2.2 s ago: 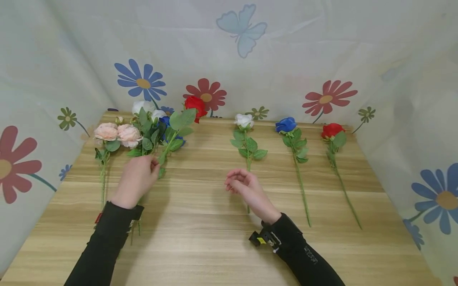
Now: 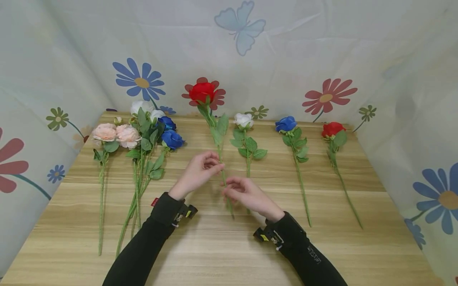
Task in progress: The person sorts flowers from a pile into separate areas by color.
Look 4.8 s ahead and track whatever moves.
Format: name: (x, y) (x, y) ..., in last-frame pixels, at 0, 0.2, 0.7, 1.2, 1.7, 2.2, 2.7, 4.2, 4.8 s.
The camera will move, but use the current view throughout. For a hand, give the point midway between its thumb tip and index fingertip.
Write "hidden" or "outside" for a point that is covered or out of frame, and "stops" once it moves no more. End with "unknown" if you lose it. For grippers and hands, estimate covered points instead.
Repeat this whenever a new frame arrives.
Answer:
red rose: (217, 139) (217, 141) (221, 143) (228, 141) (253, 139) (299, 143) (335, 145) (330, 162) (338, 164)
left hand: (226, 164) (228, 164) (229, 163) (226, 158) (215, 158) (206, 160) (199, 162) (199, 167) (198, 167)
right hand: (227, 187) (227, 187) (228, 188) (233, 184) (257, 180) (298, 180) (336, 179) (345, 193) (352, 194)

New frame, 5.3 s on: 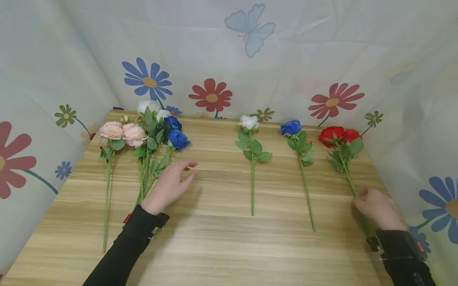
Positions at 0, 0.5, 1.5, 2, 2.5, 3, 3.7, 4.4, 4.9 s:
pink flower with buds: (110, 164) (110, 164) (110, 164) (110, 164) (110, 165) (110, 164) (103, 163) (106, 145) (141, 132)
left hand: (202, 168) (197, 166) (151, 162) (122, 167) (116, 174) (117, 181) (111, 174) (115, 160) (146, 150)

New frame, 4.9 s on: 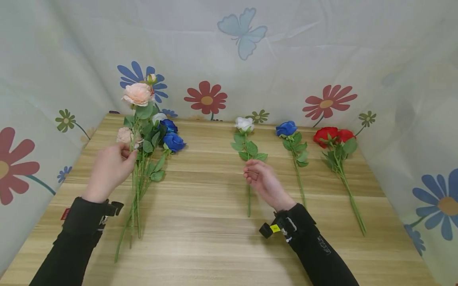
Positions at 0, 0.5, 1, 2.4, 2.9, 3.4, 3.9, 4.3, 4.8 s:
pink flower with buds: (135, 135) (174, 140) (196, 158) (197, 165) stops
pink flower with buds: (127, 137) (127, 137) (127, 137) (127, 137) (127, 137) (127, 137) (127, 137) (127, 137) (132, 166)
left hand: (142, 153) (179, 153) (199, 169) (201, 173) (198, 170) (169, 168) (151, 175) (157, 184) (149, 182)
right hand: (250, 165) (257, 166) (257, 167) (257, 168) (257, 168) (252, 171) (239, 177) stops

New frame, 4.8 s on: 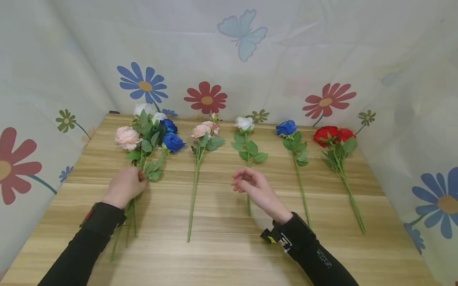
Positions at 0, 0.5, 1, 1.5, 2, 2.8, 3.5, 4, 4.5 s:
pink flower with buds: (133, 163) (130, 163) (129, 164) (125, 165) (120, 161) (164, 149) (204, 148) (209, 151) (215, 158)
left hand: (150, 181) (139, 175) (137, 178) (133, 173) (127, 168) (171, 155) (210, 155) (214, 157) (199, 173)
right hand: (238, 179) (237, 178) (238, 178) (238, 178) (238, 179) (232, 184) (212, 196) stops

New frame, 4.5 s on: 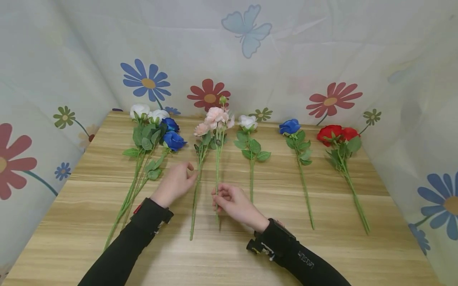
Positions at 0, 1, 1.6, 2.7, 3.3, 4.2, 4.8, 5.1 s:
pink flower with buds: (218, 156) (209, 162) stops
left hand: (201, 171) (202, 186) (206, 186) (206, 183) (197, 171) (153, 174) (152, 181) (147, 185)
right hand: (217, 195) (205, 208) (204, 206) (218, 202) (238, 187) (272, 178) (277, 181) (277, 181)

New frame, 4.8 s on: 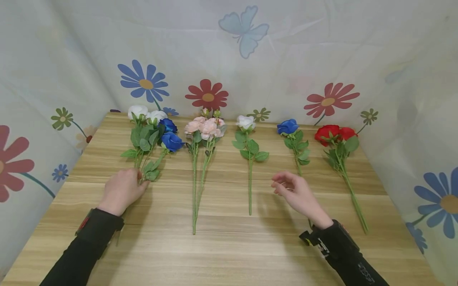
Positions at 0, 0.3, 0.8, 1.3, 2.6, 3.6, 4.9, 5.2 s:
blue rose: (150, 172) (149, 172) (147, 172) (142, 168) (149, 150) (209, 156) (225, 152) (239, 151)
left hand: (150, 182) (145, 186) (141, 185) (139, 186) (159, 165) (217, 163) (221, 165) (207, 163)
right hand: (276, 181) (275, 181) (274, 182) (273, 182) (267, 186) (238, 192) (244, 192) (255, 190)

